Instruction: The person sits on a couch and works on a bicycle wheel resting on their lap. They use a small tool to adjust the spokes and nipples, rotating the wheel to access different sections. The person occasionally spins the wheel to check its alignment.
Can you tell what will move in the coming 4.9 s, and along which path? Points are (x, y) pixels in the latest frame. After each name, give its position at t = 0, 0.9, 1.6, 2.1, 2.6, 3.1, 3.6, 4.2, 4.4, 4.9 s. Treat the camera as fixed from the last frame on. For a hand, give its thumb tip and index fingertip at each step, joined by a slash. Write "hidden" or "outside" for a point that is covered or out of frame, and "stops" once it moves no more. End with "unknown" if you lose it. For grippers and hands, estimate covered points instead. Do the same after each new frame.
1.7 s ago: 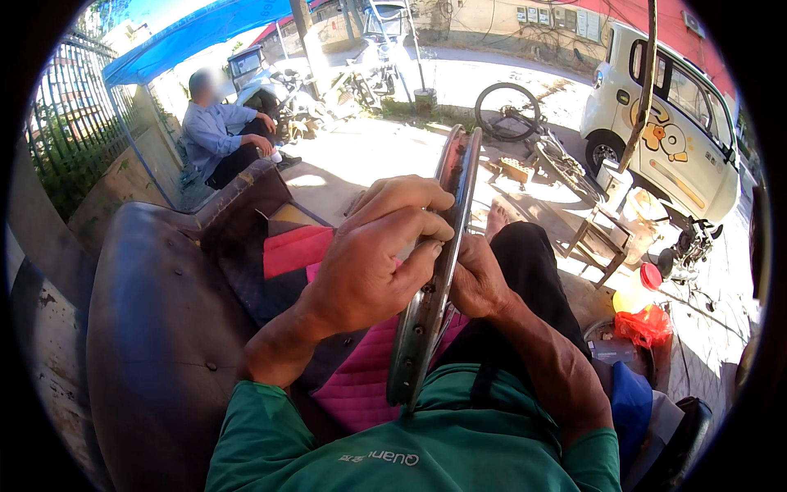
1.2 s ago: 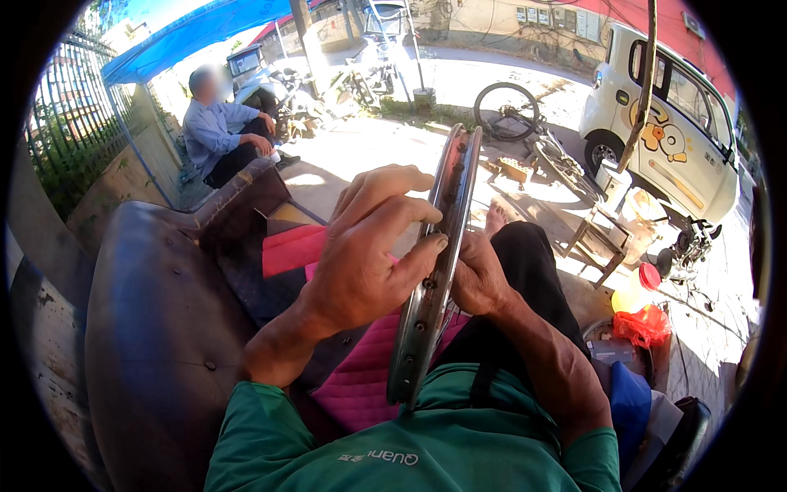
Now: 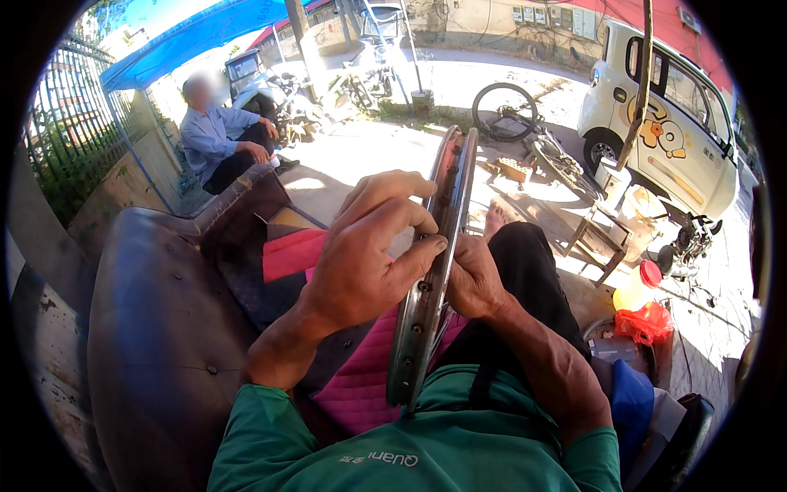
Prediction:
left hand: (419, 238)/(430, 223) (422, 244)/(430, 231) (422, 239)/(429, 224) (419, 240)/(431, 224) (422, 242)/(428, 228) (415, 244)/(429, 219) (370, 293)/(367, 289) (348, 341)/(346, 337) (342, 322)/(341, 318) (423, 371)/(424, 364)
right hand: (429, 246)/(416, 264) (427, 248)/(413, 266) (428, 245)/(415, 261) (424, 241)/(412, 259) (422, 243)/(413, 261) (423, 243)/(409, 255) (472, 223)/(451, 224) (461, 217)/(447, 217) (470, 208)/(450, 201) (456, 213)/(447, 221)

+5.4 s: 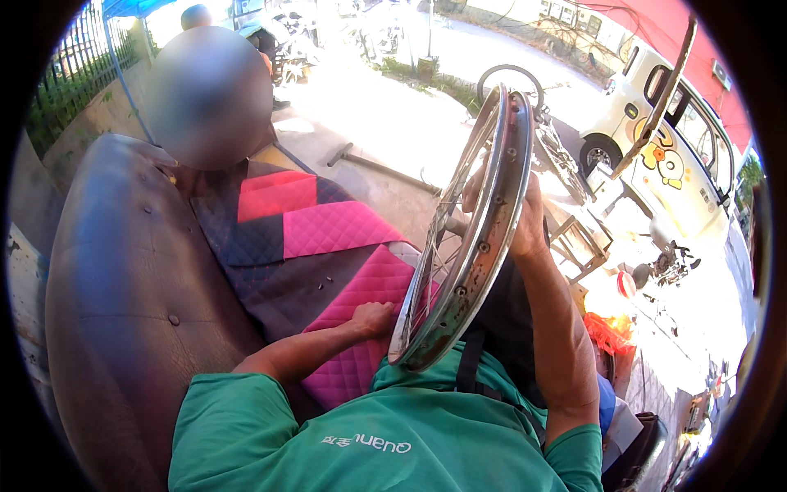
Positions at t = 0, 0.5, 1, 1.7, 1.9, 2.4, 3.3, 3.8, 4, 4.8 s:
metal spoked bicycle wheel: (470, 229) (467, 225) (428, 222) (418, 222) (409, 232) (403, 236) (378, 223) (367, 220) (365, 222) (394, 272)
left hand: (390, 322)/(386, 316) (348, 277)/(347, 273) (373, 89)/(381, 80) (479, 83)/(482, 81) (496, 95)/(497, 88) (492, 91)/(489, 85) (437, 65)/(436, 61) (393, 60)/(393, 56) (387, 61)/(390, 58) (503, 148)/(511, 142)
right hand: (489, 171)/(474, 191) (486, 168)/(469, 188) (420, 187)/(399, 209) (379, 236)/(371, 239) (388, 248)/(376, 247) (481, 237)/(478, 233) (430, 266)/(435, 263) (414, 274)/(417, 275) (413, 287)/(419, 266) (473, 218)/(469, 226)

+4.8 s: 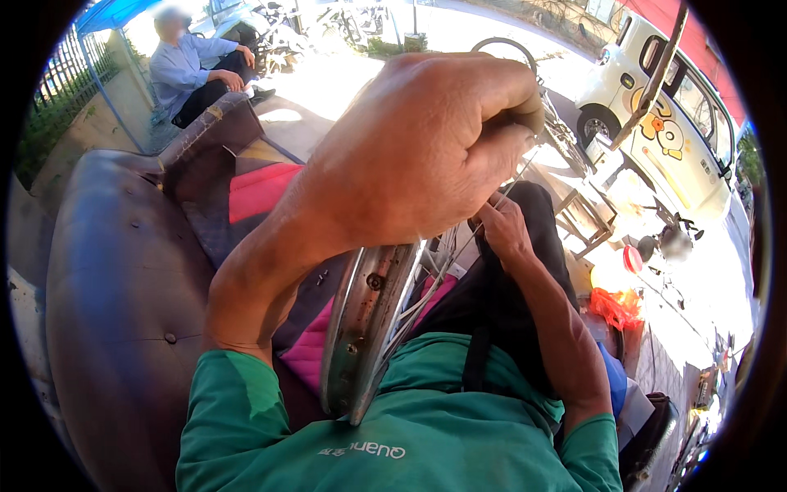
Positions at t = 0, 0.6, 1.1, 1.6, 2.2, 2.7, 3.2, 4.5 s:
metal spoked bicycle wheel: (391, 271) (389, 325) (385, 324) (388, 283) (402, 262) (399, 262) (396, 261) (417, 290)
left hand: (508, 130)/(517, 123) (529, 181)/(512, 170) (516, 182)/(525, 173) (504, 164)/(508, 152) (495, 139)/(510, 128) (455, 126)/(469, 112) (400, 124)/(414, 104) (521, 166)/(545, 151)
right hand: (474, 203)/(470, 211) (473, 214)/(468, 227) (466, 222)/(472, 219) (465, 175)/(458, 155) (466, 176)/(475, 158) (465, 184)/(464, 185) (467, 179)/(463, 190) (456, 219)/(448, 228)

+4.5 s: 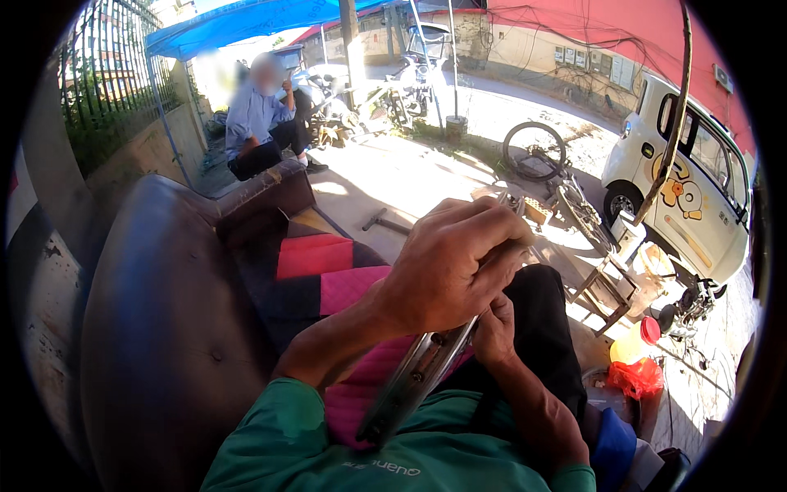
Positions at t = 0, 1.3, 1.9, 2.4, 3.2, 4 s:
metal spoked bicycle wheel: (440, 338) (411, 326) (443, 354) (424, 361) stops
left hand: (511, 249)/(525, 239) (582, 350)/(632, 338) (621, 344)/(692, 301) (618, 341)/(622, 322) (579, 347)/(594, 326) (566, 350)/(576, 329)
right hand: (474, 291)/(468, 299) (438, 327)/(429, 320) (446, 350)/(441, 328) (455, 333)/(443, 323) (442, 340)/(436, 340) (438, 343)/(431, 341)

